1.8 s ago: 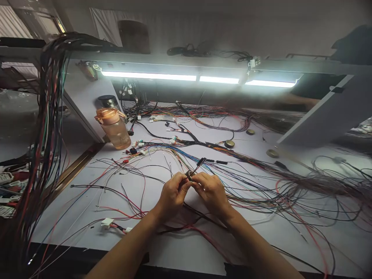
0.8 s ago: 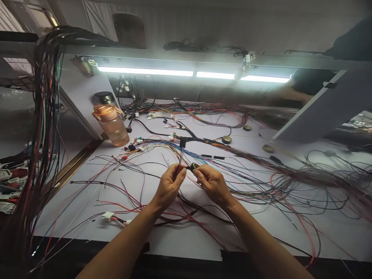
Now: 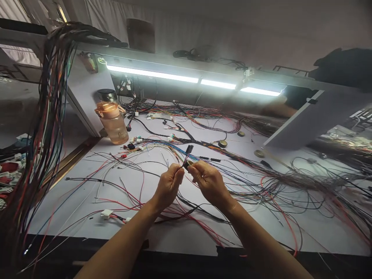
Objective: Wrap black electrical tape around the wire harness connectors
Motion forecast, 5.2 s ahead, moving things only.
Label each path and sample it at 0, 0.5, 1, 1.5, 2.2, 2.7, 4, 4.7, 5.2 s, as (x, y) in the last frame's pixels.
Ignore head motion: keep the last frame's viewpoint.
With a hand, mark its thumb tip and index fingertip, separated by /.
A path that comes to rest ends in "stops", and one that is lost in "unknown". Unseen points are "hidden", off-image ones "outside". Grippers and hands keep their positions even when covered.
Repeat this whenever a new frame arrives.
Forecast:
black electrical tape roll: (188, 165) (187, 166) (187, 169) (190, 172) (187, 173) (188, 170) (181, 167) (183, 179) (183, 175)
wire bundle with black connectors: (183, 164) (183, 163) (184, 166) (192, 179) (182, 167) (185, 168) (179, 175) (182, 168) (177, 170)
left hand: (182, 170)/(182, 177) (184, 171)/(182, 177) (183, 167)/(184, 179) (196, 181)/(193, 191) (184, 170)/(184, 177) (183, 167)/(182, 176) (188, 173)/(185, 180) (184, 169)/(182, 170) (182, 167)/(178, 171)
right hand: (190, 167)/(192, 176) (189, 168)/(189, 177) (189, 171)/(188, 176) (196, 158)/(189, 173) (189, 182)/(192, 178) (191, 175)/(194, 184) (184, 174)/(188, 169) (179, 188)/(189, 189) (184, 178)/(192, 188)

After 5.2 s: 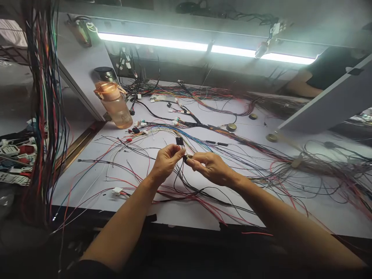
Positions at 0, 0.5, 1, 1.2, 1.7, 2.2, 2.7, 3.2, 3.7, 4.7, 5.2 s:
black electrical tape roll: (188, 159) (188, 157) (174, 167) (173, 164) (172, 170) (196, 160) (172, 168) (181, 175) (197, 162) (175, 164) (188, 173)
wire bundle with black connectors: (181, 153) (183, 153) (180, 152) (177, 148) (174, 148) (179, 156) (183, 155) (182, 151) (181, 154) (180, 146) (184, 149)
left hand: (187, 151)/(183, 154) (186, 152)/(182, 154) (183, 150)/(178, 150) (182, 146)/(176, 146) (181, 145)/(174, 146) (183, 151)/(176, 151) (187, 147)/(180, 147) (189, 146)/(180, 149) (185, 149)/(178, 148) (188, 149)/(181, 149) (192, 149)/(185, 150)
right hand: (188, 161)/(196, 171) (189, 156)/(192, 162) (182, 157)/(180, 157) (178, 167)/(181, 159) (175, 167)/(175, 160) (192, 159)/(187, 158) (177, 170)/(174, 177) (186, 167)/(182, 166) (192, 161)/(189, 160) (193, 169)/(191, 157) (192, 167)/(192, 167)

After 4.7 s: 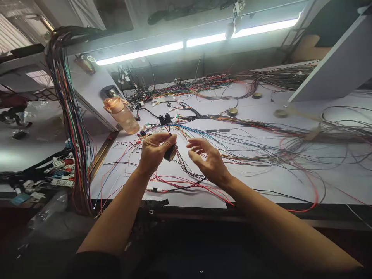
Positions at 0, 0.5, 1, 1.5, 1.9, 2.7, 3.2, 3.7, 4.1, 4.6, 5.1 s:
black electrical tape roll: (170, 153) (180, 158) (187, 151) (172, 152) (176, 161) (191, 161) (194, 157) (187, 156) (174, 156) (184, 163) (193, 156)
wire bundle with black connectors: (171, 137) (175, 139) (175, 140) (174, 139) (175, 140) (175, 144) (179, 148) (178, 145) (174, 139) (173, 143) (177, 147)
left hand: (178, 138)/(174, 139) (181, 137)/(177, 140) (180, 140)/(176, 139) (179, 137)/(174, 140) (181, 138)/(178, 144) (181, 146)/(183, 150) (185, 150)/(185, 154) (186, 149)/(187, 152) (179, 140)/(179, 144) (179, 142)/(180, 145) (182, 149)/(181, 149)
right hand: (186, 154)/(184, 145) (183, 153)/(183, 152) (182, 151)/(181, 155) (184, 159)/(182, 153) (179, 153)/(177, 153) (189, 154)/(191, 153) (188, 150)/(192, 150) (182, 156)/(182, 160) (191, 161)/(188, 150) (186, 156)/(187, 154) (189, 151)/(191, 152)

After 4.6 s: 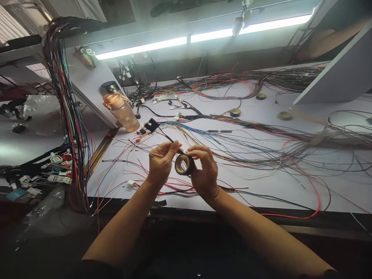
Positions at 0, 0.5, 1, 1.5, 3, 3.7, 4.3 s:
black electrical tape roll: (184, 164) (194, 157) (195, 156) (193, 157) (192, 164) (194, 159) (197, 157)
wire bundle with black connectors: (173, 143) (177, 147) (175, 148) (175, 150) (175, 147) (177, 150) (180, 148)
left hand: (179, 143)/(180, 146) (182, 150)/(181, 149) (178, 150)/(181, 148) (178, 154)/(179, 149) (183, 148)/(179, 148) (187, 156)/(181, 147) (190, 154)/(186, 147)
right hand: (187, 157)/(187, 155) (189, 153)/(191, 153) (193, 152)/(191, 154) (191, 154)/(191, 156) (194, 158)/(196, 156) (192, 155)/(194, 154) (191, 159)/(182, 149)

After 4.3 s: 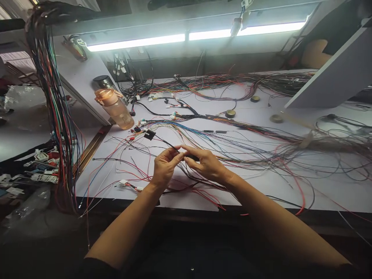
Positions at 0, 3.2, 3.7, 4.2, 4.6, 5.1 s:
black electrical tape roll: (191, 157) hidden (186, 155) (191, 158) (192, 164) (183, 162)
wire bundle with black connectors: (175, 148) hidden (172, 148) (181, 153) (188, 154) (180, 141)
right hand: (185, 159)/(177, 149) (189, 104)/(192, 103) (192, 128)/(190, 130) (195, 162)/(195, 165) (196, 167)/(193, 165) (194, 174)/(191, 164)

